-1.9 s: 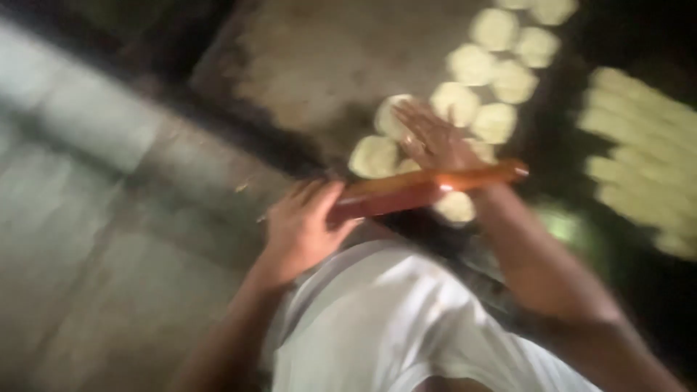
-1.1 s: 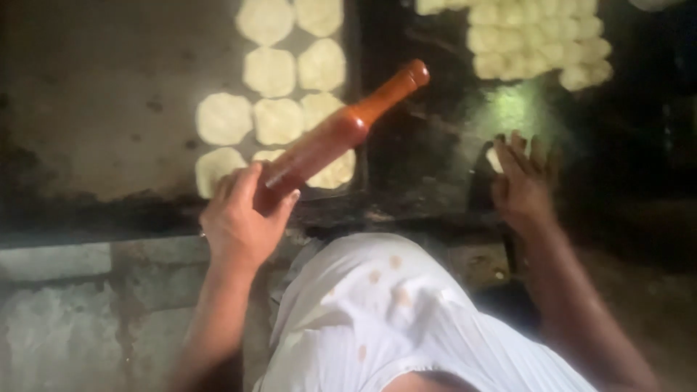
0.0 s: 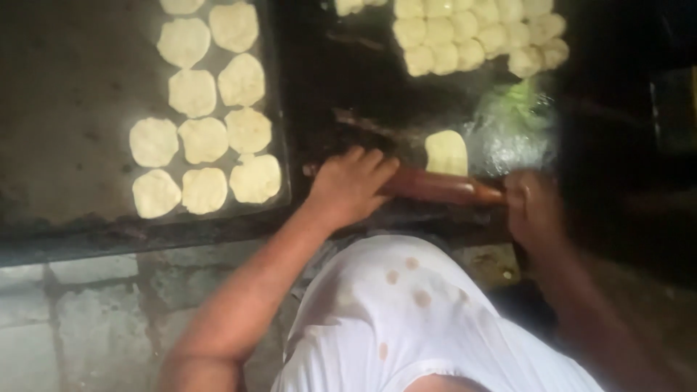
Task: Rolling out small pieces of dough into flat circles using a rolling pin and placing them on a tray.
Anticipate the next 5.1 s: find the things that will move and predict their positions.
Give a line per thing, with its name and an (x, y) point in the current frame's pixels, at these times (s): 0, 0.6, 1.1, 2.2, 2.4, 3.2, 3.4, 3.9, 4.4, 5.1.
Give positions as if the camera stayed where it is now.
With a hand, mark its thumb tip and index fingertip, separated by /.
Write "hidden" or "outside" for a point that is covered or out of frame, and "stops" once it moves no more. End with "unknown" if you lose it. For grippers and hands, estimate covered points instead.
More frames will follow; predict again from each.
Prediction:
wooden rolling pin: (423, 185) (286, 232) (162, 259) (126, 268) (125, 270) (200, 203) (236, 184) (358, 133) (422, 137) (309, 231)
pale dough piece: (445, 154) (445, 162) (346, 148) (129, 97) stops
pale dough piece: (420, 61) (420, 61) hidden hidden hidden (426, 49) (441, 148) (429, 165) (437, 165) (431, 168)
left hand: (389, 196)/(396, 154) (256, 262)/(240, 221) (154, 291)/(116, 266) (131, 302)/(89, 286) (131, 302)/(85, 288) (181, 239)/(144, 212) (217, 225)/(183, 194) (339, 164)/(324, 126) (393, 143)/(381, 112) (274, 254)/(265, 212)
right hand: (516, 176)/(514, 175) (479, 164)/(478, 153) (368, 127)/(362, 116) (132, 105)/(117, 71) (162, 95)/(141, 73) (433, 71)/(419, 52) (448, 161)/(447, 121) (423, 209)/(424, 166) (520, 107)/(517, 99) (449, 163)/(446, 150)

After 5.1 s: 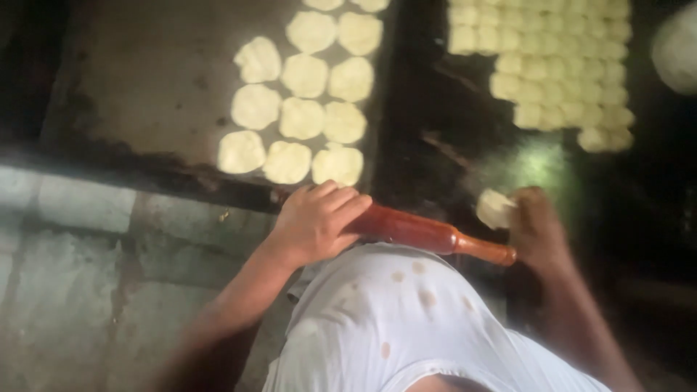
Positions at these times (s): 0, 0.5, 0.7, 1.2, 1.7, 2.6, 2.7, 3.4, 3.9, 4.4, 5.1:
wooden rolling pin: (400, 228) (265, 207) (230, 215) (215, 189) (250, 175) (466, 161) (487, 183) (487, 212) (383, 226) (251, 217) (239, 185)
pale dough piece: (495, 208) (257, 4) (251, 21) (263, 19) stops
pale dough piece: (504, 86) hidden hidden hidden (488, 85) (534, 206) (535, 204) (535, 204) (497, 191) outside outside
left hand: (356, 240)/(367, 199) (237, 235)/(213, 198) (210, 242)/(182, 208) (190, 219)/(159, 186) (228, 201)/(199, 168) (434, 184)/(438, 148) (450, 199)/(458, 161) (454, 220)/(473, 187) (340, 251)/(337, 209) (227, 244)/(207, 212) (212, 215)/(188, 178)
right hand: (512, 209)/(512, 196) (284, 26)/(273, 13) (266, 26)/(260, 17) outside (495, 108)/(495, 90) (502, 239)/(512, 205) (539, 231)/(543, 209) (559, 199)/(555, 183) (508, 185)/(508, 175) outside outside

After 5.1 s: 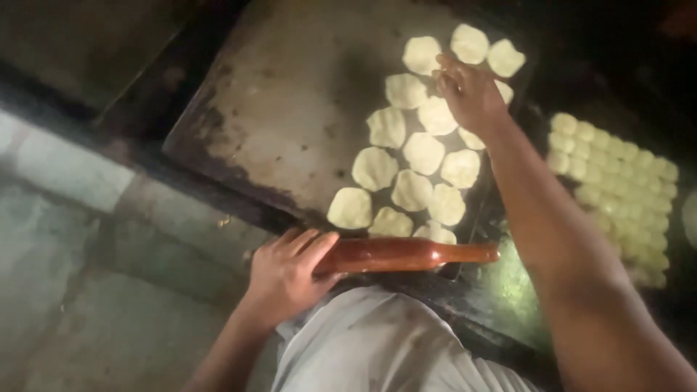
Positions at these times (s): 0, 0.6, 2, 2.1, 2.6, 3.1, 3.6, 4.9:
wooden rolling pin: (379, 255) (474, 276) (547, 320) (545, 317) (494, 321) (368, 277) (354, 251) (562, 303)
pale dough piece: hidden (594, 237) (569, 304) (569, 304) (553, 319) (451, 0) (427, 19) (427, 19)
left hand: (339, 275)/(332, 235) (441, 294)/(444, 259) (538, 321)/(544, 287) (525, 323)/(545, 295) (445, 330)/(467, 293) (329, 301)/(326, 262) (328, 273)/(321, 237) (533, 301)/(550, 269)
right hand: (440, 81)/(439, 65) (607, 259)/(608, 240) (602, 333)/(600, 331) (600, 336)/(595, 330) (561, 320)/(560, 309) (447, 25)/(449, 26) (486, 132)/(492, 118) (608, 340)/(608, 329)

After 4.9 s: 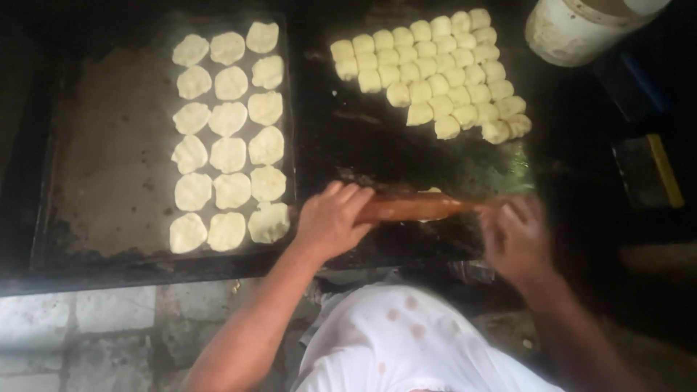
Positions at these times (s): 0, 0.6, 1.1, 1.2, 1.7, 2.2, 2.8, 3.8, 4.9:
wooden rolling pin: (405, 207) (411, 218) (290, 261) (263, 263) (178, 306) (166, 297) (205, 248) (413, 208) (283, 259)
pale dough piece: (430, 203) (430, 203) (423, 204) (396, 190) (140, 234) stops
pale dough piece: (399, 95) (399, 95) (399, 95) hidden hidden hidden (390, 92) (440, 209) (415, 205)
left hand: (369, 221)/(366, 185) (374, 229)/(383, 199) (260, 289)/(246, 252) (238, 296)/(217, 261) (175, 346)/(144, 326) (161, 336)/(129, 315) (188, 283)/(160, 257) (375, 221)/(377, 183) (257, 294)/(235, 258)
right hand: (478, 215)/(475, 204) (482, 204)/(478, 199) (437, 200)/(436, 196) (405, 184)/(403, 178) (163, 234)/(156, 240) (162, 254)/(145, 240) (400, 97)/(391, 87) (485, 216)/(485, 204) (430, 201)/(427, 194)

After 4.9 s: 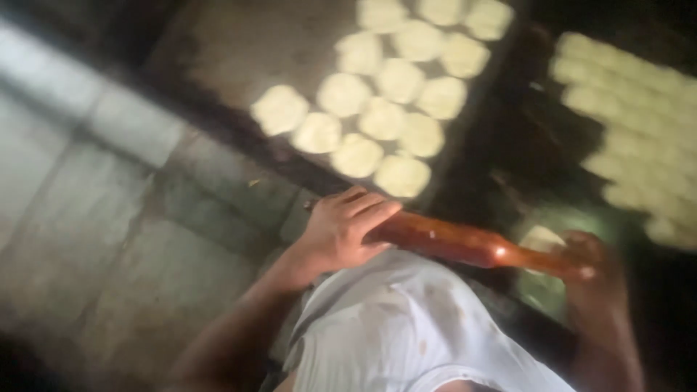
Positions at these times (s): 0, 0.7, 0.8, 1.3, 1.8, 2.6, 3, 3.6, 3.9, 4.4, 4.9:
wooden rolling pin: (444, 238) (303, 201) (307, 193) (333, 179) (452, 207) (563, 261) (546, 267) (436, 256) (361, 211) (289, 176) (361, 172)
pale dough piece: (541, 246) (298, 73) (301, 68) stops
pale dough piece: (606, 166) (606, 166) (606, 166) (606, 166) (641, 244) (617, 285) (617, 285) (548, 272) (375, 121) (324, 30) (324, 30)
left hand: (387, 248)/(398, 207) (271, 228)/(260, 195) (272, 218)/(259, 185) (303, 198)/(292, 164) (410, 219)/(415, 183) (534, 257)/(546, 224) (520, 270)/(539, 232) (389, 264)/(405, 225) (317, 228)/(310, 186) (269, 202)/(249, 170) (322, 185)/(320, 146)
right hand: (556, 252)/(556, 243) (315, 101)/(305, 73) (304, 119)/(291, 80) (504, 147)/(511, 124) (615, 241)/(643, 230) (646, 287)/(649, 280) (630, 295)/(630, 288) (558, 259)/(557, 255) (404, 113)/(402, 107) (405, 43)/(394, 35) (602, 204)/(618, 184)

